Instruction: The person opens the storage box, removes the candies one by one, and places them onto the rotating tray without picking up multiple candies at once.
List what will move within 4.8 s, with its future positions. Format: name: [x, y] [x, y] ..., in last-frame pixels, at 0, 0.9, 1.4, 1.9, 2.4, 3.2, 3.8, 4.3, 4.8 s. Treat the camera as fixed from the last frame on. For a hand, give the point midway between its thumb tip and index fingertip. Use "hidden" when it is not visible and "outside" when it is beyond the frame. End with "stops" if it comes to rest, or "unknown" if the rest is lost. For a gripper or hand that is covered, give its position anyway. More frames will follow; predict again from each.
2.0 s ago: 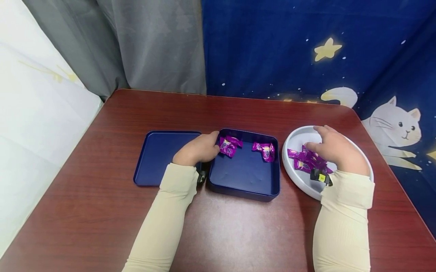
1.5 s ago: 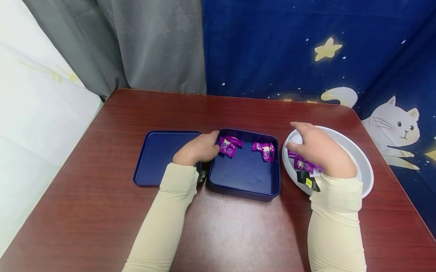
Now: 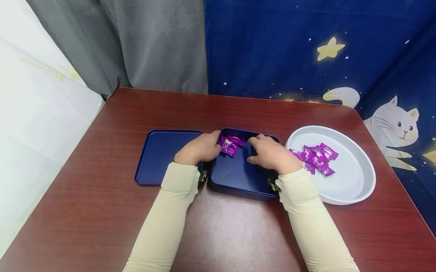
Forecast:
purple wrapped candy: hidden hidden [248, 159] [249, 158] [245, 150] [249, 150] [256, 149] [269, 147] [280, 145]
right hand: [244, 151] [242, 153] [241, 155] [247, 159] [244, 152] [247, 151] [253, 151] [265, 148] [277, 147]

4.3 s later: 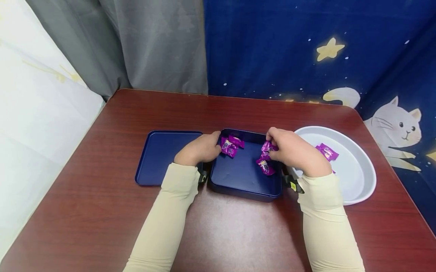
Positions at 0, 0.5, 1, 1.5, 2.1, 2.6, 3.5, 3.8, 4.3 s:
purple wrapped candy: [268, 147] [279, 145] [288, 145] [303, 145] [318, 147] [318, 151] stops
right hand: [265, 148] [277, 147] [286, 148] [300, 147] [315, 150] [315, 152] [308, 142] [293, 140] [268, 145]

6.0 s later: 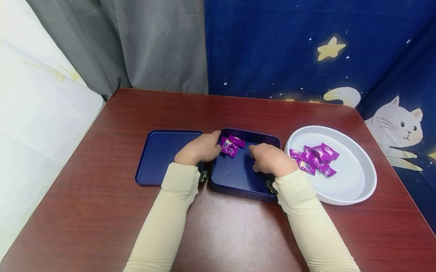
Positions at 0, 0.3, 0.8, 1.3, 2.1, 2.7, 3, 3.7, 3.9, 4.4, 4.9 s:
purple wrapped candy: hidden [254, 165] [251, 162] [251, 157] [253, 151] [259, 149] [264, 146] [273, 144] [279, 143] [292, 139] [302, 141]
right hand: [250, 164] [249, 161] [250, 163] [247, 159] [250, 153] [255, 149] [260, 148] [270, 146] [275, 145] [288, 142] [298, 145]

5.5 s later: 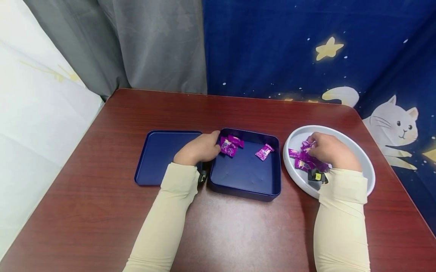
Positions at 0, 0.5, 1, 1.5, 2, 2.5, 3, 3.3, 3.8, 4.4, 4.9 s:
purple wrapped candy: [264, 152] [264, 152] [264, 152] [264, 152] [264, 152] [259, 158] [255, 162] [253, 162] [252, 161] [251, 159] [253, 154]
right hand: [306, 149] [305, 150] [300, 144] [288, 139] [259, 145] [251, 151] [250, 153] [249, 156] [248, 159] [249, 160] [251, 156]

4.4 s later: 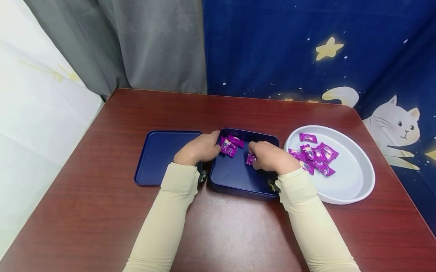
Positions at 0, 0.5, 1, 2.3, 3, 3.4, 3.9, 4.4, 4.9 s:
purple wrapped candy: [251, 159] [253, 154] [260, 151] [310, 145] [306, 149] stops
right hand: [249, 161] [251, 156] [258, 153] [307, 147] [307, 150] [308, 149] [301, 142] [283, 139] [259, 142]

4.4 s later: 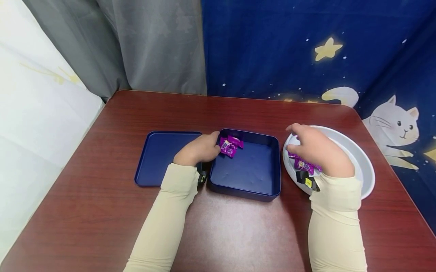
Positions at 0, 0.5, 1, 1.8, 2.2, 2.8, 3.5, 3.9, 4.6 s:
purple wrapped candy: [236, 142] [236, 142] [236, 142] [236, 142] [235, 142] [242, 151] [245, 155] [248, 154] [257, 148]
right hand: [283, 140] [259, 143] [242, 144] [230, 145] [231, 148] [241, 156] [242, 158] [245, 157] [253, 150]

